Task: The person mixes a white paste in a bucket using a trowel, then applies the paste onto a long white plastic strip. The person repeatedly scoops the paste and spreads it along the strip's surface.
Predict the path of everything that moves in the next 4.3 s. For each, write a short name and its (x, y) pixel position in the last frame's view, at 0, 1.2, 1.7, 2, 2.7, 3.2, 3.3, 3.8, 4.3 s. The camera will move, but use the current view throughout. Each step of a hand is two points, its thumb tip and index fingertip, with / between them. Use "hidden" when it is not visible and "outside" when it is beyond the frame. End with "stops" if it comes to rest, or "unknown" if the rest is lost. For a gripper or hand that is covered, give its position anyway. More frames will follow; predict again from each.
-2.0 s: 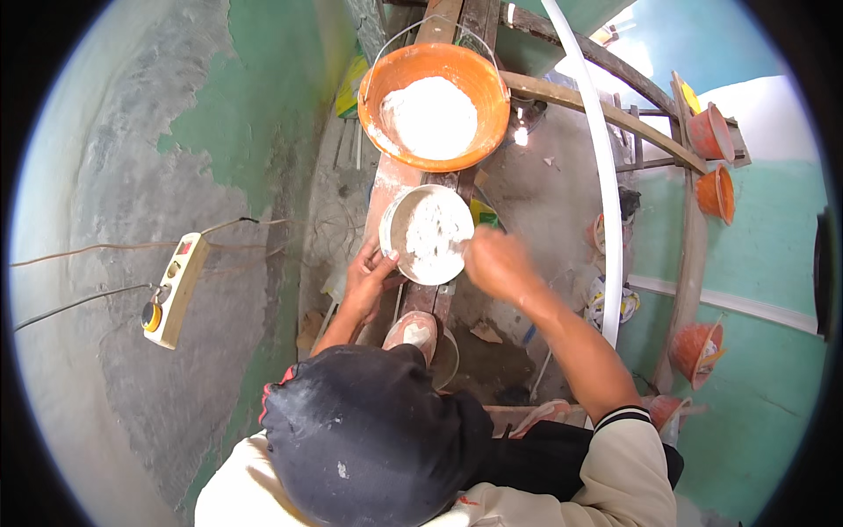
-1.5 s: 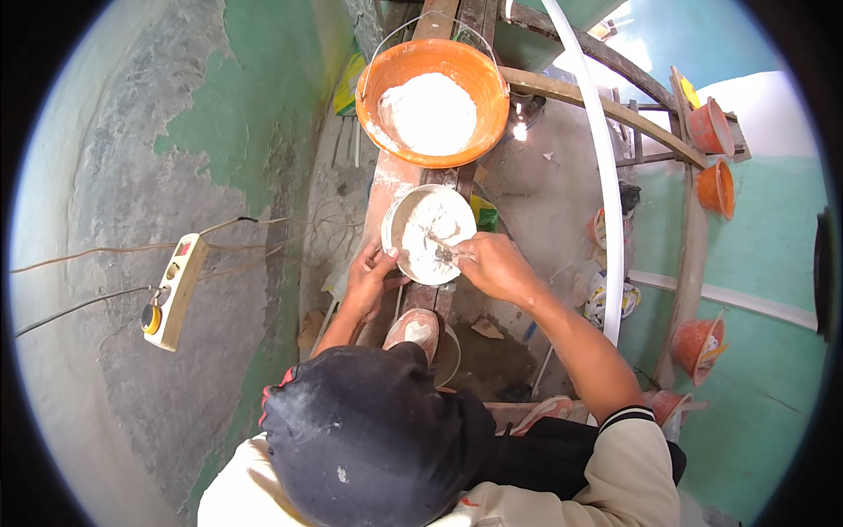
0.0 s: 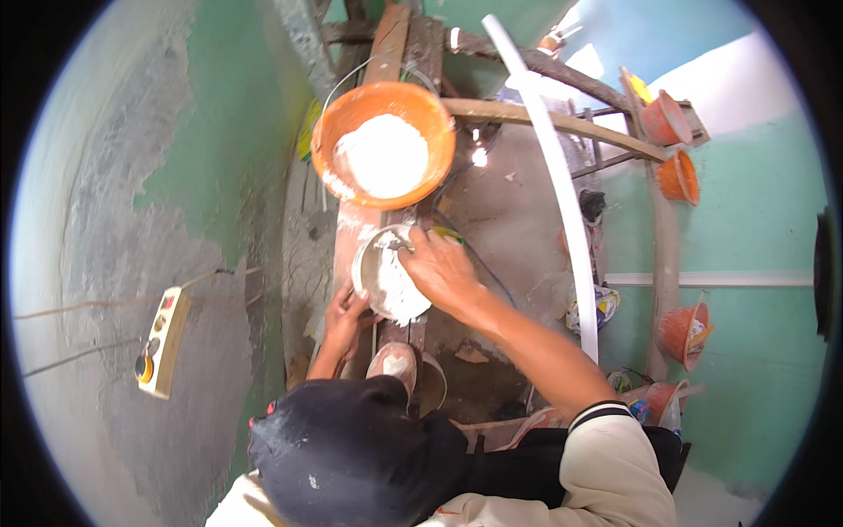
wooden-handled trowel: (403, 245) (431, 274) (424, 285) (426, 292) (433, 279) (435, 294) (425, 282) (435, 258) (421, 296)
right hand: (415, 265)/(421, 267) (439, 281)/(437, 278) (431, 292)/(426, 288) (432, 294)/(431, 292) (442, 289)/(441, 287) (444, 297)/(440, 297) (441, 285)/(432, 284) (446, 272)/(450, 273) (439, 288)/(432, 285)

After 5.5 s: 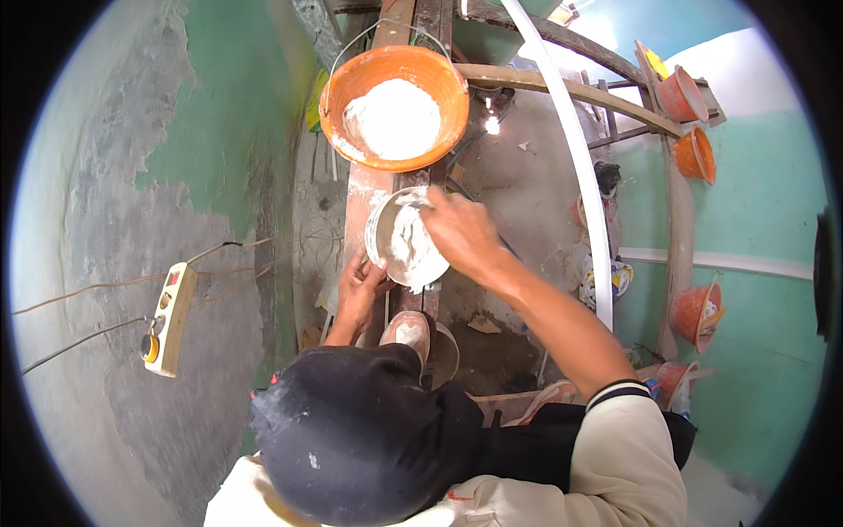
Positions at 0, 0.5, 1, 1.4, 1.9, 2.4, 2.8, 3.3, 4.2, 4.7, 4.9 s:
wooden-handled trowel: (423, 207) (420, 253) (417, 192) (441, 237) (415, 260) (420, 228) (432, 258) (455, 258) (436, 261) (433, 257) (438, 245)
right hand: (436, 232)/(438, 229) (434, 267)/(428, 260) (440, 196)/(434, 199) (457, 252)/(452, 249) (426, 273)/(424, 266) (433, 244)/(432, 240) (448, 262)/(430, 254) (467, 263)/(469, 268) (448, 267)/(446, 262) (443, 270)/(445, 268) (448, 260)/(447, 257)

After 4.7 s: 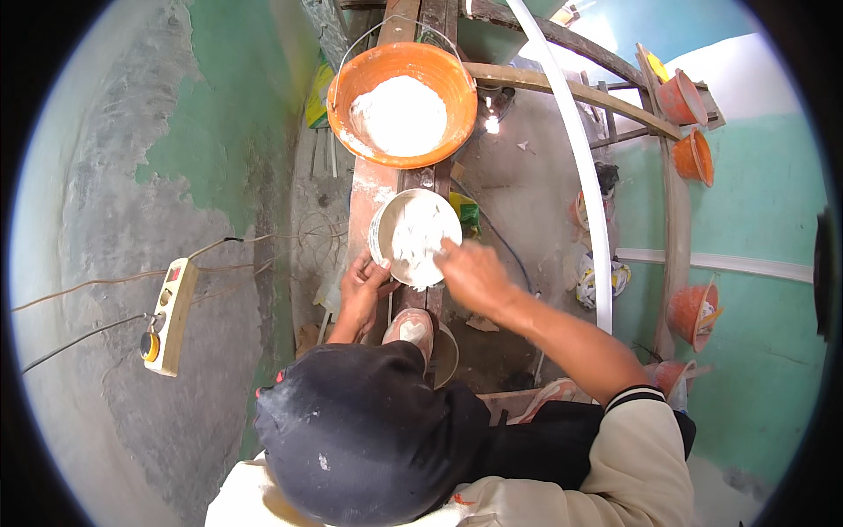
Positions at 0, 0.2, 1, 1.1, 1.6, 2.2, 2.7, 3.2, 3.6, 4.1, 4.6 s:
wooden-handled trowel: (439, 253) (444, 241) (466, 233) (447, 267) (431, 265) (431, 252) (434, 230) (428, 192) (441, 221) (427, 259) (437, 247)
right hand: (448, 267)/(451, 265) (454, 257)/(452, 254) (470, 238)/(471, 241) (456, 272)/(459, 274) (442, 264)/(444, 267) (440, 259)/(440, 255) (448, 246)/(447, 241) (445, 200)/(437, 198) (452, 234)/(447, 229) (433, 267)/(435, 262) (442, 262)/(440, 254)

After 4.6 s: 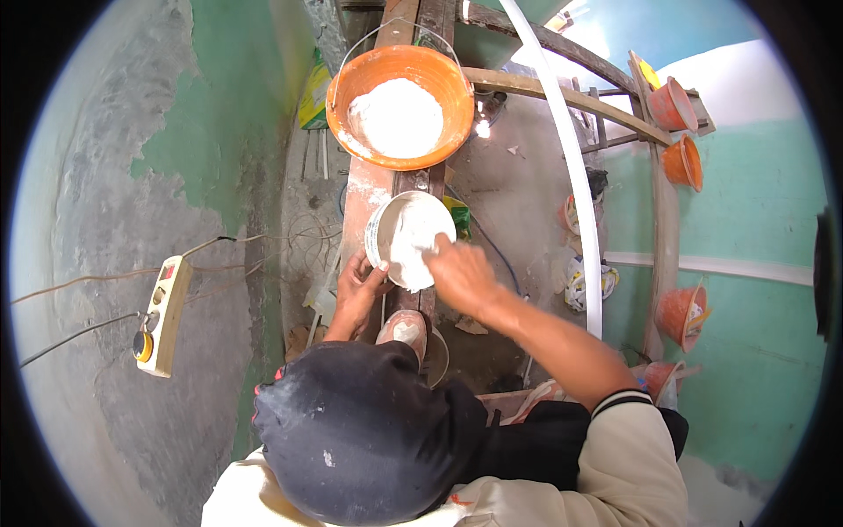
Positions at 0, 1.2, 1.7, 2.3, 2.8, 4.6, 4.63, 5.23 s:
wooden-handled trowel: (431, 250) (418, 257) (431, 258) (424, 250) (434, 219) (458, 223) (460, 240) (421, 257)
right hand: (436, 265)/(433, 257) (431, 265)/(428, 260) (438, 270)/(433, 264) (440, 264)/(438, 262) (447, 242)/(445, 236) (466, 235)/(466, 234) (462, 245)/(462, 244) (442, 253)/(438, 249)

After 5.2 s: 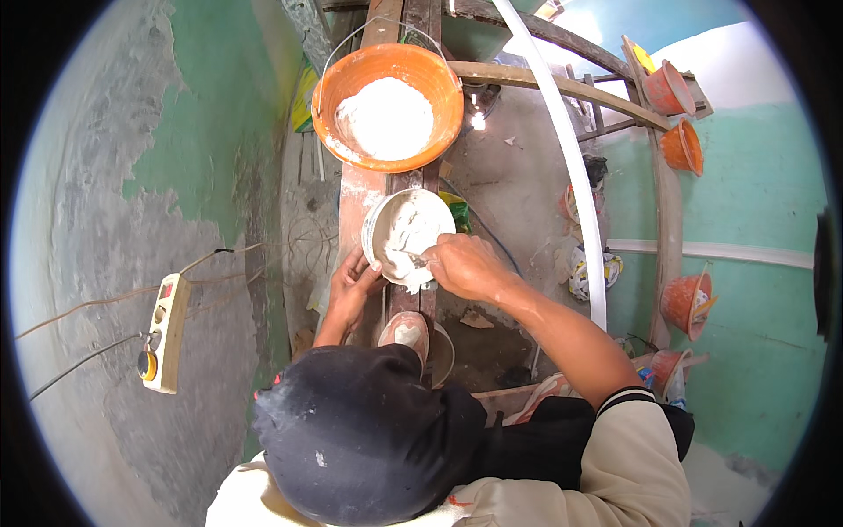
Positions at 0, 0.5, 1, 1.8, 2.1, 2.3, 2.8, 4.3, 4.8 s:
small white paste bucket: (408, 236) (426, 231) (672, 280) (626, 390) (627, 392) (627, 391) (625, 386) stops
wooden-handled trowel: (420, 258) (456, 232) (681, 314) (614, 411) (610, 407) (610, 402) (610, 402) (601, 401) (612, 402)
long white plastic strip: (572, 149) (572, 149) (572, 149) (572, 149) (572, 149) (572, 149) (572, 149) (572, 149) (582, 260)
left hand: (379, 264)/(371, 244) (383, 253)/(376, 234) (640, 230)/(622, 226) (622, 369)/(613, 367) (626, 374)/(620, 366) (629, 372)/(621, 362) (631, 361)/(616, 358) (616, 354)/(612, 338) (609, 331)/(610, 318)
right hand: (442, 253)/(437, 248) (473, 245)/(471, 243) (684, 328)/(679, 319) (619, 420)/(616, 419) (616, 415)/(613, 417) (616, 409)/(613, 413) (616, 410)/(609, 413) (613, 410)/(611, 415) (617, 402)/(623, 405)

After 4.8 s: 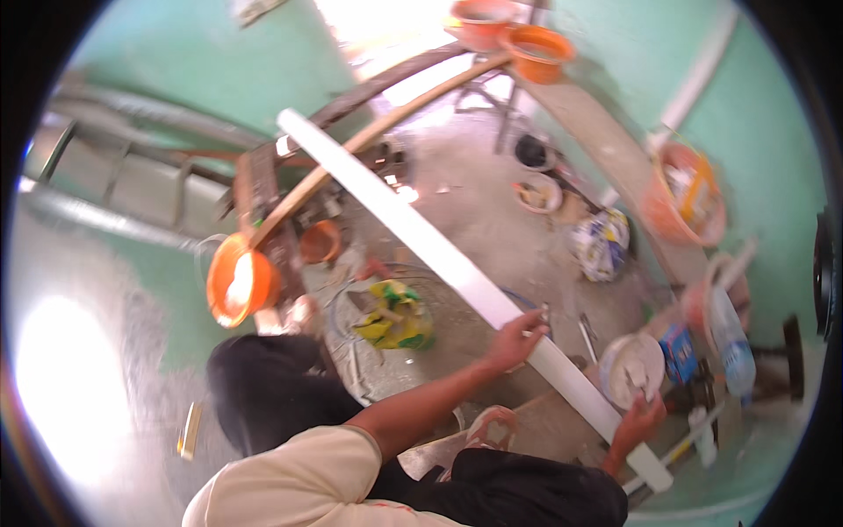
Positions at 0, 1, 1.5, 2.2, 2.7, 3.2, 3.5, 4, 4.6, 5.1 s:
small white paste bucket: (631, 370) (631, 370) (631, 370) (631, 370) (631, 370) (631, 370) (631, 370) (631, 367) (628, 366) (649, 485)
wooden-handled trowel: (640, 391) (633, 378) (640, 395) (640, 395) (640, 395) (640, 395) (640, 395) (640, 395) (640, 395) (638, 512)
long white plastic strip: (464, 277) (444, 271) (443, 273) (469, 289) (470, 302) (541, 351) (549, 353) (554, 364) (573, 385) (566, 379)
left hand: (536, 328)/(536, 311) (516, 326)/(512, 309) (500, 319)/(496, 303) (470, 303)/(468, 289) (361, 221)/(361, 209) (455, 253)/(459, 239) (509, 292)/(513, 279) (529, 313)/(531, 301) (535, 309)/(539, 294) (533, 312)/(538, 299)
right hand: (637, 392)/(653, 388) (617, 363)/(627, 355) (594, 356)/(604, 345) (587, 220)/(595, 210) (579, 236)/(589, 228) (538, 344)/(542, 336) (556, 377)/(557, 370) (617, 400)/(611, 398) (614, 403)/(605, 400) (615, 509)/(613, 500)

